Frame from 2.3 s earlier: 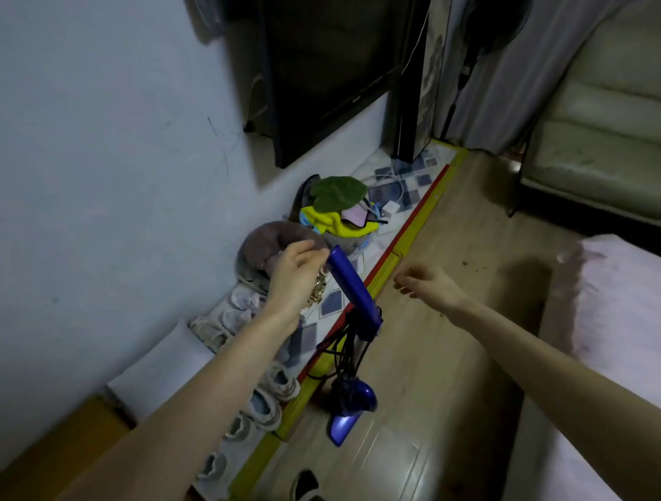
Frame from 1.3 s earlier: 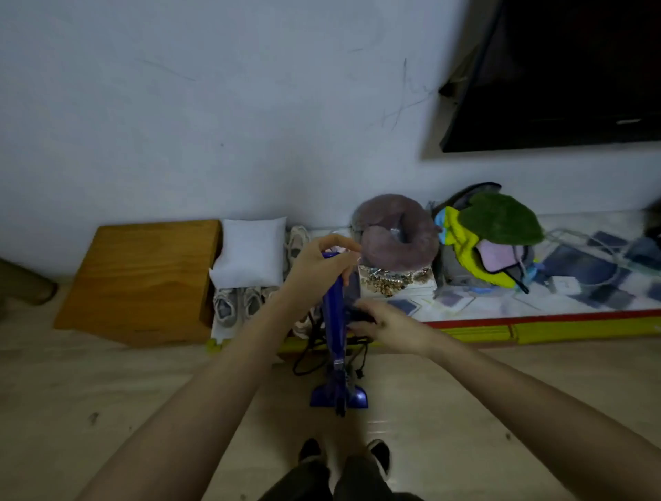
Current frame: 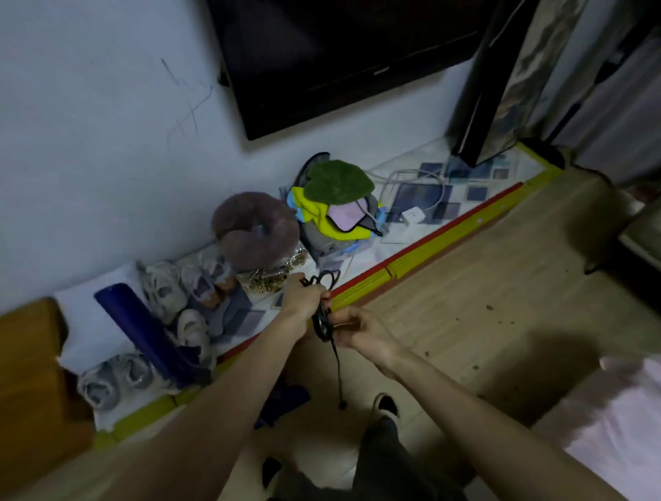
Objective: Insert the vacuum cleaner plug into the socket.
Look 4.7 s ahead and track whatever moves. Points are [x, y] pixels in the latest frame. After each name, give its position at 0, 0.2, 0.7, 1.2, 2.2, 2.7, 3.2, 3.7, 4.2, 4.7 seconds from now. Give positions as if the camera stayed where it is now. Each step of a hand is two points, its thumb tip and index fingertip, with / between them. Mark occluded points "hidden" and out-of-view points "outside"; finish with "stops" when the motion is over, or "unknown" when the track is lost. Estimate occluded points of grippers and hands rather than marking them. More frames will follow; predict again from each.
black power cord with plug: [323, 315] [318, 299] [298, 276] [301, 240] [417, 143] [413, 149] [441, 163] [477, 192] [444, 206] [433, 218]
left hand: [321, 290]/[312, 282] [312, 274]/[319, 279] [293, 256]/[297, 261] [296, 252]/[292, 256] [412, 150]/[415, 158] [390, 183]/[383, 192] [441, 154]/[438, 169] [478, 196]/[477, 207] [418, 221]/[415, 226] [413, 223]/[412, 229]
right hand: [336, 337]/[329, 322] [335, 321]/[331, 310] [308, 286]/[310, 286] [365, 194]/[373, 207] [418, 129]/[433, 139] [442, 148]/[465, 145] [450, 170]/[452, 170] [453, 164]/[456, 158] [436, 174]/[438, 170] [419, 198]/[421, 198]

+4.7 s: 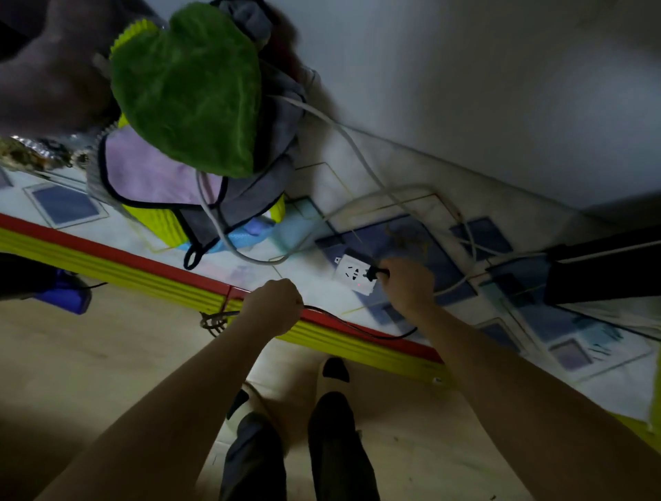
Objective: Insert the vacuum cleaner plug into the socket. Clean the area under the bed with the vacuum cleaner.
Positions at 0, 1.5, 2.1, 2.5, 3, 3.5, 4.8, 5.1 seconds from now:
blue stick vacuum cleaner: [26, 279] [26, 279] [26, 279] [26, 279] [26, 279] [26, 279] outside outside
black power cord with plug: [346, 323] [350, 319] [360, 316] [352, 313] [347, 332] outside stops
left hand: [298, 300]/[295, 301] [309, 289]/[312, 293] [322, 283]/[324, 286] [313, 282]/[315, 286] [276, 298]/[275, 306] outside unknown
right hand: [379, 267]/[387, 270] [368, 272]/[370, 276] [366, 274]/[375, 273] [358, 266]/[354, 270] [356, 265]/[358, 264] outside unknown

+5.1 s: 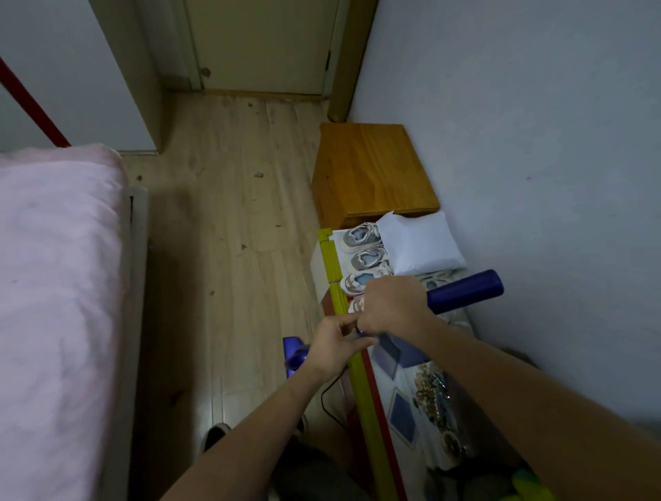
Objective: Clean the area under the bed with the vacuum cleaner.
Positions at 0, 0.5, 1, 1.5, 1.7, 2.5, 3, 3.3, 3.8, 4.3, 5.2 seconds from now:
blue stick vacuum cleaner: [362, 333] [304, 358] [312, 364] [293, 371] [274, 362] [219, 332] [208, 325] [199, 322] [183, 339] [183, 341] [183, 324]
left hand: [375, 339]/[375, 326] [261, 348]/[263, 345] [246, 366]/[246, 367] [244, 356]/[244, 362] [237, 349]/[236, 350] [213, 321]/[202, 324] [217, 335]/[190, 320] [207, 339]/[191, 316] [191, 355]/[177, 334] [185, 361]/[170, 337] [185, 347]/[178, 326]
right hand: [365, 313]/[374, 302] [289, 330]/[295, 328] [297, 364]/[298, 358] [278, 370]/[285, 362] [255, 364]/[260, 360] [211, 348]/[215, 339] [213, 358]/[217, 351] [201, 364]/[203, 354] [186, 377]/[186, 369] [175, 382]/[177, 374] [178, 367]/[179, 360]

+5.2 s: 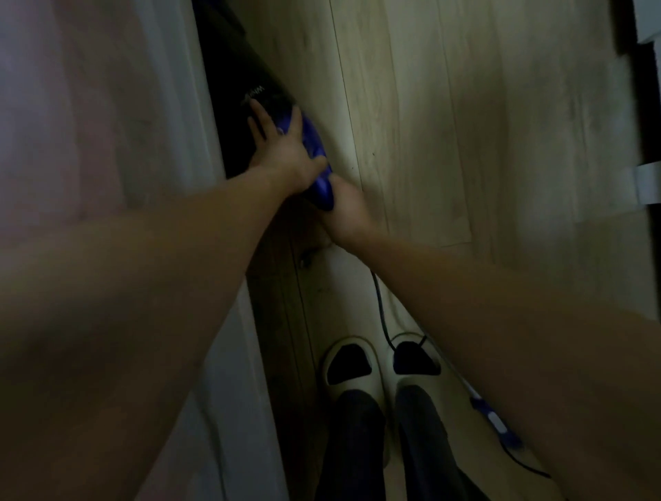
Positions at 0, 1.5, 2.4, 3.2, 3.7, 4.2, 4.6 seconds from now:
blue stick vacuum cleaner: [289, 126] [298, 140] [288, 128] [307, 189] [318, 224] [251, 161] [246, 160]
left hand: [324, 156]/[296, 102] [323, 164]/[315, 133] [318, 158]/[308, 122] unknown
right hand: [316, 203]/[313, 188] [341, 229]/[336, 201] [323, 220]/[324, 205] unknown

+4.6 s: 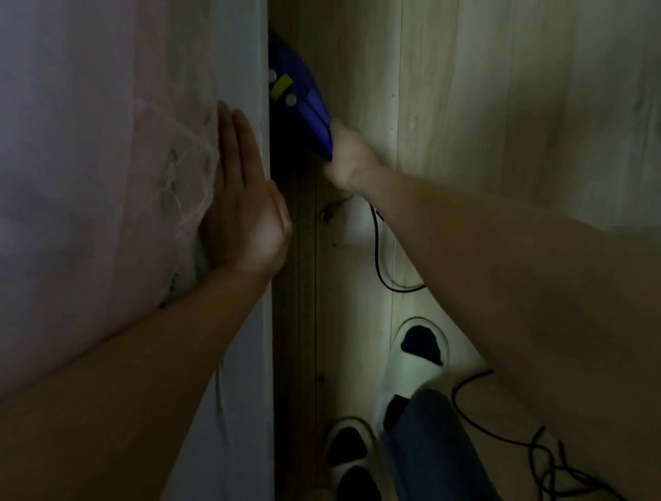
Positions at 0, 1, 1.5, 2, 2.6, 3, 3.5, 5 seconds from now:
blue stick vacuum cleaner: [289, 93] [311, 191] [310, 174] [348, 230] [304, 215] [289, 184] [315, 220] [311, 231]
left hand: [268, 181]/[229, 119] [320, 278]/[324, 217] [321, 314]/[328, 251] [386, 273]/[349, 229] [343, 248]/[332, 244] [345, 232]/[341, 226] [371, 275]/[360, 268] [365, 273]/[343, 263]
right hand: [328, 162]/[324, 126] [346, 254]/[345, 228] [340, 238]/[343, 217] [391, 321]/[409, 287] [376, 293]/[374, 266] [376, 278]/[374, 268] [392, 309]/[392, 306] [382, 304]/[385, 297]

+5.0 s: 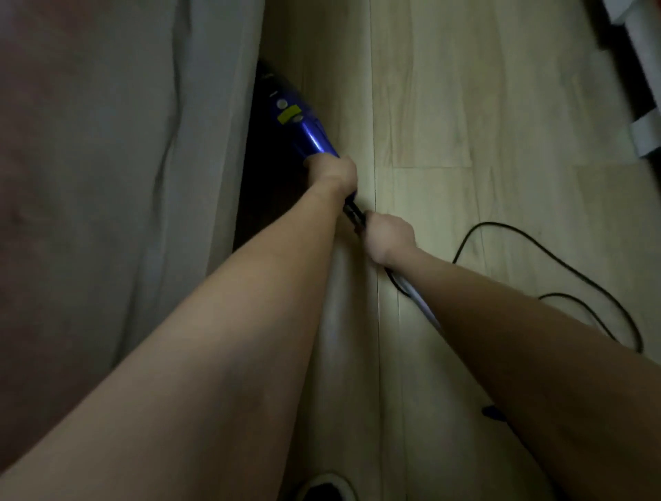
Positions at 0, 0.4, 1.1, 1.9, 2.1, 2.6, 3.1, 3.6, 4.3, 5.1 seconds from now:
blue stick vacuum cleaner: [292, 116] [312, 172] [258, 206] [261, 177] [267, 195] [279, 211] [279, 212] [377, 300] [278, 155] [316, 241]
left hand: [346, 162]/[324, 170] [370, 216]/[352, 222] [305, 231]/[285, 233] [308, 199]/[288, 201] [319, 226]/[299, 230] [337, 240]/[315, 245] [344, 254]/[343, 261] [462, 371]/[446, 373] [331, 184]/[320, 193] [373, 287]/[352, 285]
right hand: [365, 226]/[368, 226] [386, 292]/[386, 277] [337, 298]/[336, 287] [338, 259]/[338, 245] [350, 288]/[350, 272] [360, 304]/[359, 294] [361, 306]/[362, 288] [460, 414]/[462, 403] [342, 245]/[344, 233] [379, 352]/[384, 337]

